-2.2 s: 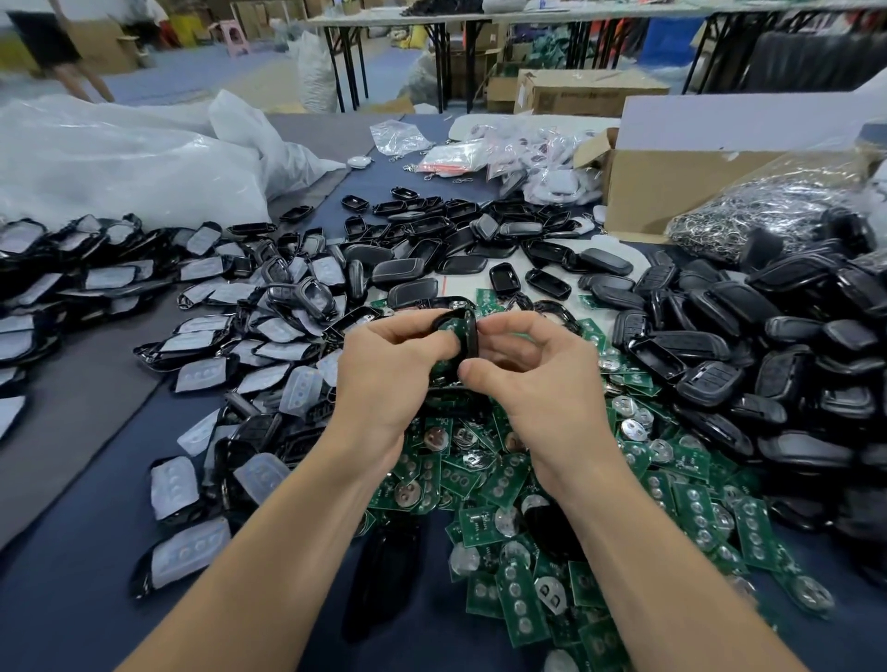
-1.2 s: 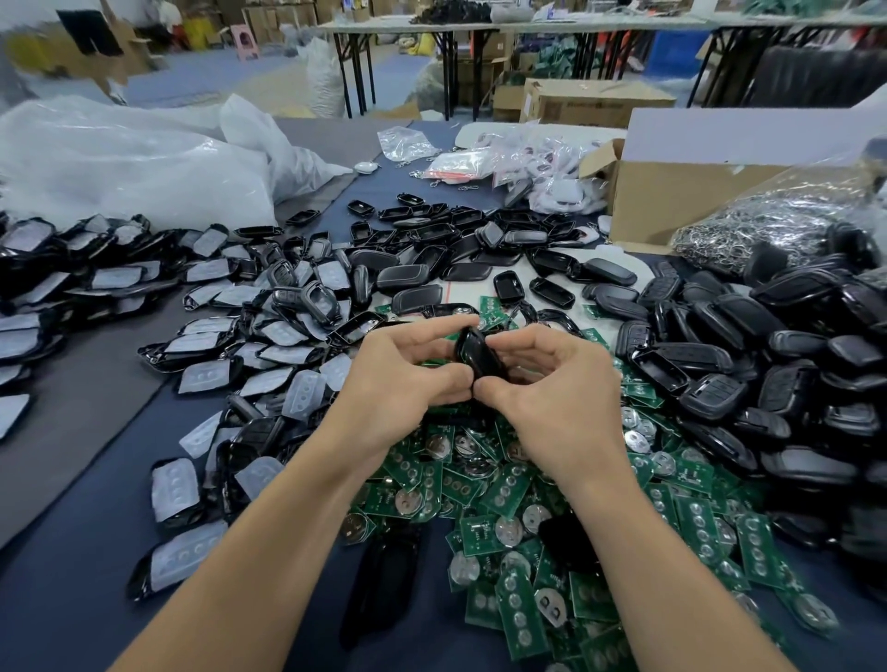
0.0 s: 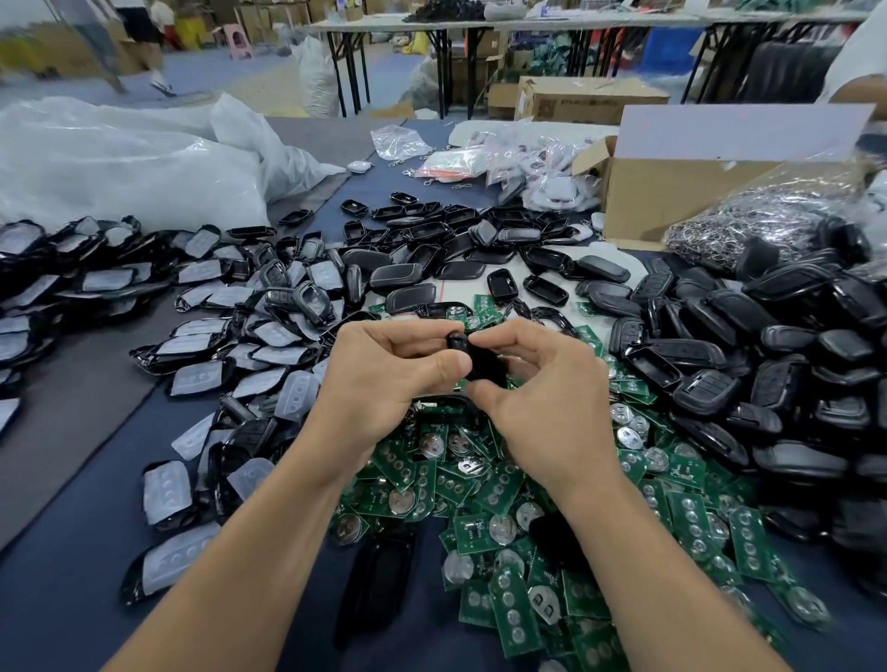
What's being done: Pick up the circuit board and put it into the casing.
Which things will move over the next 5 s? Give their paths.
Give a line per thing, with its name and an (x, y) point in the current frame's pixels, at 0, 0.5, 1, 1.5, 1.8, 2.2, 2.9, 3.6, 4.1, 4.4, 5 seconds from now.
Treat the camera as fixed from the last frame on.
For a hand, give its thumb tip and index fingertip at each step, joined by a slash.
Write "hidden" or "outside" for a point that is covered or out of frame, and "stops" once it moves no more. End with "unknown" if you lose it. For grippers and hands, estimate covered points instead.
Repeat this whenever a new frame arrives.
black key fob: (478, 359) (492, 364) (479, 349) (475, 352) (472, 354) (470, 330) (475, 329) (791, 332) stops
left hand: (470, 358)/(464, 327) (465, 341)/(474, 334) (466, 342)/(470, 323) (465, 346)/(475, 324) (467, 344)/(471, 331) (475, 319)/(492, 322) (417, 284)/(469, 304) (365, 299)/(382, 288) (400, 339)/(371, 271) (413, 318)/(411, 309) (340, 344)/(356, 327)
right hand: (468, 387)/(467, 343) (490, 388)/(469, 342) (483, 347)/(479, 333) (472, 355)/(466, 335) (465, 354)/(466, 337) (483, 327)/(466, 330) (485, 333)/(475, 336) (462, 367)/(449, 351) (491, 337)/(488, 340) (501, 350)/(489, 334) (500, 342)/(491, 336)

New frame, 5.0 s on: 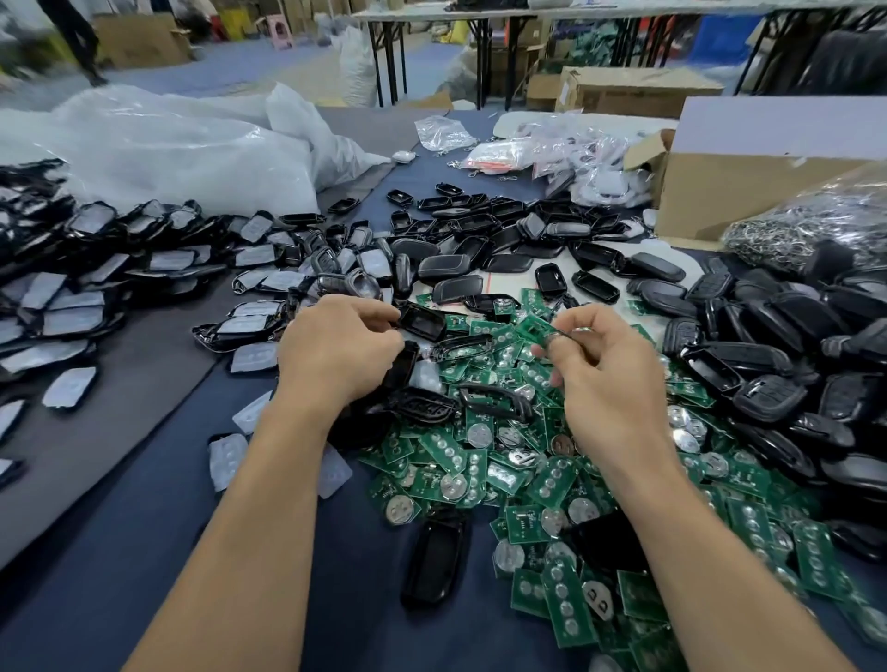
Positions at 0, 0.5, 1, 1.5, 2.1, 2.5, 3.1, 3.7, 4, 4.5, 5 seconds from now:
black key fob casing: (420, 321) (428, 325) (424, 322) (422, 321) (527, 307) (528, 305) (531, 333) (531, 332) (528, 334) (518, 337) (529, 344)
green circuit board: (536, 331) (523, 344) (519, 355) (531, 357) (549, 328) (544, 325) (531, 342) (531, 342) (528, 343) (521, 342) (533, 349)
left hand: (392, 332)/(407, 316) (410, 331)/(419, 294) (398, 320)/(424, 278) (392, 311)/(403, 277) (513, 342)/(522, 318) (506, 335)/(520, 309) (501, 352)/(525, 323) (517, 353)/(530, 321) (515, 352)/(528, 319) (526, 364)/(526, 322) (525, 383)/(541, 336)
right hand: (555, 338)/(548, 331) (544, 342)/(538, 338) (540, 352)/(531, 350) (541, 360)/(537, 344) (556, 325)/(546, 334) (545, 325)/(551, 335) (548, 329)/(548, 348) (548, 326)/(546, 341) (544, 326)/(544, 342) (539, 328)/(539, 341) (550, 329)/(552, 349)

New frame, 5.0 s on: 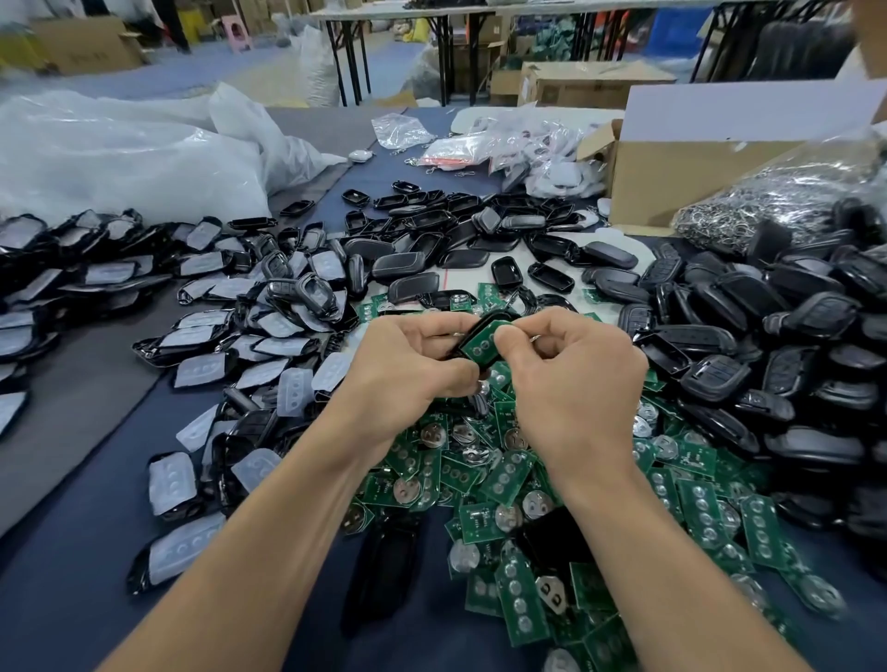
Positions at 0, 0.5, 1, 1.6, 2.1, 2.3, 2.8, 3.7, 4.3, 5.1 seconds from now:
black key fob casing: (480, 338) (479, 337) (487, 348) (213, 253) (149, 257) (143, 252) (159, 255) (178, 259) (164, 266) (409, 302)
green circuit board: (482, 344) (478, 342) (485, 348) (210, 243) (143, 246) (137, 243) (153, 244) (172, 248) (157, 257) (410, 301)
translucent silicone button pad: (256, 470) (256, 470) (256, 470) (256, 470) (256, 470) (241, 476) (338, 379) (332, 389) hidden hidden
left hand: (477, 378)/(490, 329) (475, 369)/(475, 333) (479, 364)/(492, 342) (231, 266)/(220, 261) (168, 272)/(159, 261) (163, 269)/(150, 254) (178, 269)/(162, 260) (195, 272)/(182, 267) (178, 280)/(176, 275) (411, 327)/(413, 321)
right hand: (498, 322)/(500, 342) (483, 329)/(509, 321) (488, 342)/(484, 343) (376, 357)/(367, 377) (359, 390)/(332, 392) (233, 467)/(280, 463) (343, 371)/(347, 392) (352, 382)/(341, 394) (293, 338)/(310, 329) (434, 355)/(435, 332)

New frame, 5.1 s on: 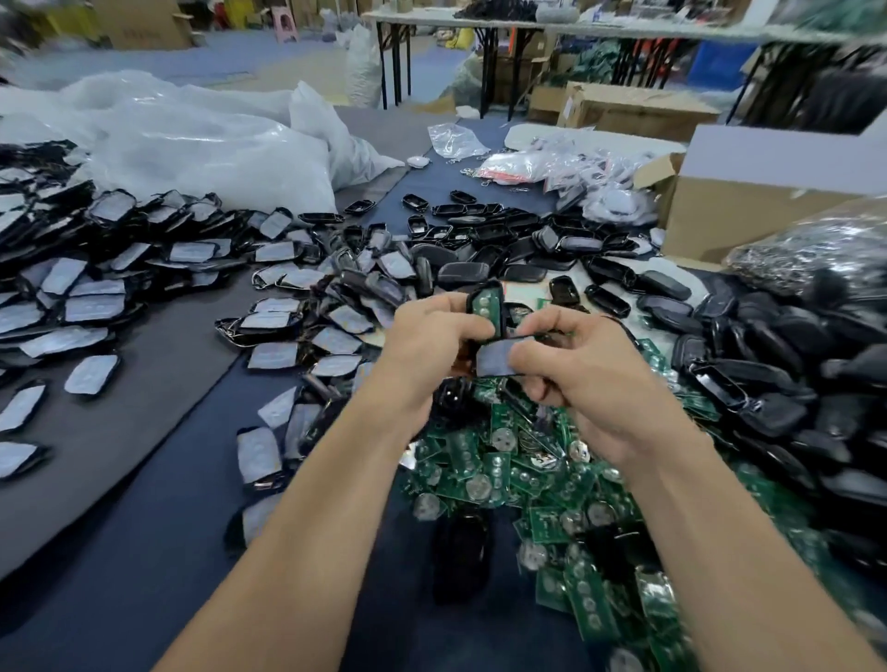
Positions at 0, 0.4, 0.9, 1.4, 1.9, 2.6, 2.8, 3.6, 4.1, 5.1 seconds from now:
black key fob casing: (485, 310) (502, 316) (500, 318) (504, 317) (503, 336) (502, 337) (498, 340) (495, 330) (518, 335) (526, 342)
green circuit board: (486, 309) (503, 312) (501, 314) (504, 311) (505, 331) (502, 329) (499, 334) (496, 333) (520, 335) hidden
black key fob cover with button pad: (502, 356) (522, 349) (523, 357) (545, 334) (542, 336) (543, 328) (537, 331) (555, 337) (545, 340) (537, 342)
left hand: (483, 333)/(488, 328) (505, 338)/(510, 320) (506, 340)/(504, 332) (506, 330)/(514, 326) (508, 347)/(525, 342) (515, 346)/(532, 343) (511, 347)/(528, 341) (495, 305)/(529, 317) (520, 318)/(539, 292) (518, 357)/(534, 304)
right hand: (509, 362)/(513, 341) (523, 356)/(527, 329) (535, 364)/(525, 339) (541, 352)/(548, 341) (539, 351)/(549, 343) (544, 341)/(551, 322) (532, 351)/(545, 341) (565, 343)/(543, 329) (552, 352)/(532, 329) (534, 368)/(541, 328)

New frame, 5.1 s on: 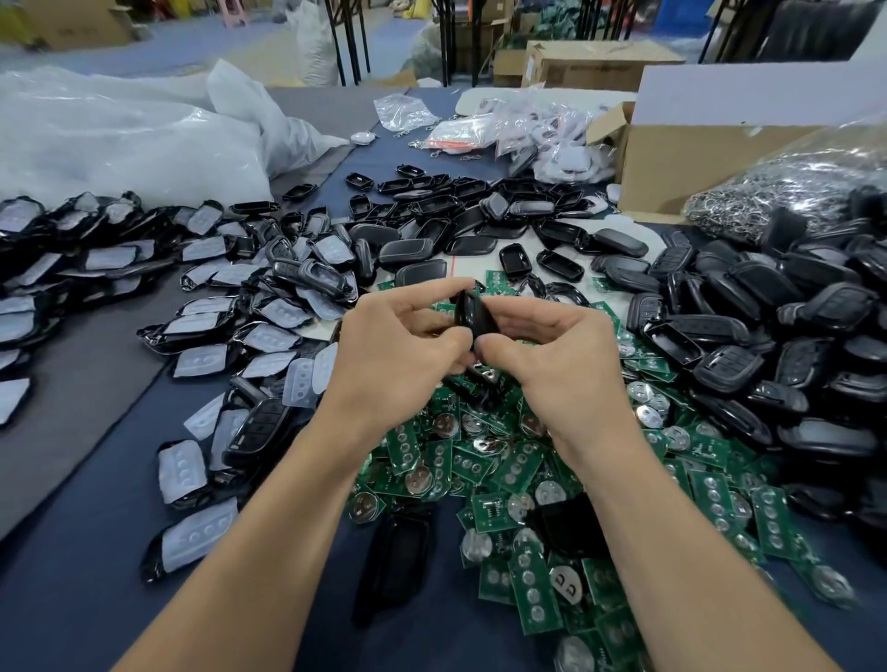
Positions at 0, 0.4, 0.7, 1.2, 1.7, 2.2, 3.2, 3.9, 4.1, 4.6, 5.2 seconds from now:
black key fob casing: (467, 320) (477, 325) (470, 331) (467, 325) (472, 339) (470, 343) (476, 335) (463, 326) (464, 344) hidden hidden
black key fob cover with button pad: (478, 319) (484, 325) (477, 330) (473, 322) (479, 336) (474, 341) (480, 332) (467, 323) (465, 341) hidden hidden
black key fob casing: (560, 265) (560, 265) (560, 265) (560, 265) (560, 265) (560, 265) (560, 265) (560, 265) (560, 265) (560, 265) (527, 296)
left hand: (460, 337)/(472, 278) (460, 313)/(476, 293) (449, 302)/(474, 307) (461, 327)/(471, 296) (468, 348)/(479, 314) (447, 325)/(459, 320) (462, 316)/(477, 303) (452, 295)/(487, 310) (438, 273)/(486, 301) (407, 273)/(436, 283) (444, 324)/(470, 309)
right hand: (477, 347)/(481, 303) (476, 343)/(469, 291) (470, 342)/(463, 289) (471, 343)/(472, 306) (475, 361)/(478, 316) (477, 342)/(467, 318) (476, 338)/(470, 315) (462, 344)/(468, 334) (467, 358)/(470, 343) (547, 302)/(537, 259) (552, 311)/(508, 292)

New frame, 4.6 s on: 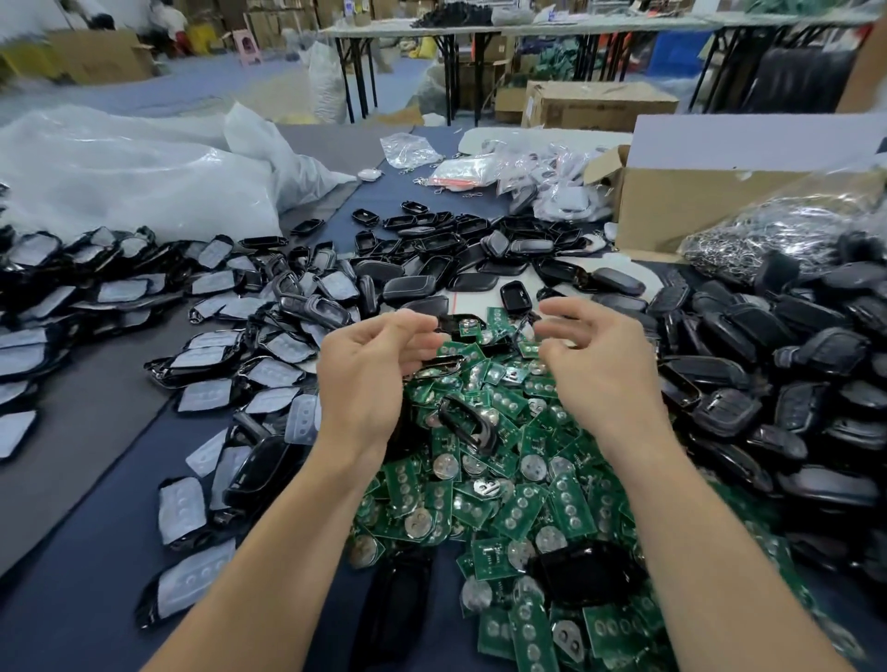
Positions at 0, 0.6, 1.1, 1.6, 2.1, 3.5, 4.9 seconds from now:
black key fob casing: (552, 295) (525, 334) (506, 367) (438, 328) (456, 344) (502, 401) (500, 356)
green circuit board: hidden hidden hidden (498, 390) (516, 353) (515, 373) (506, 367)
left hand: (408, 313)/(437, 323) (444, 361)/(469, 346) (522, 376)/(523, 328) (423, 340)/(427, 313) (438, 350)/(445, 322) (482, 395)/(494, 352) (479, 383)/(509, 355)
right hand: (545, 342)/(535, 300) (551, 349)/(508, 329) (521, 371)/(518, 347) (488, 401)/(488, 357) (524, 348)/(527, 356) (496, 390)/(488, 368) (514, 359)/(518, 354)

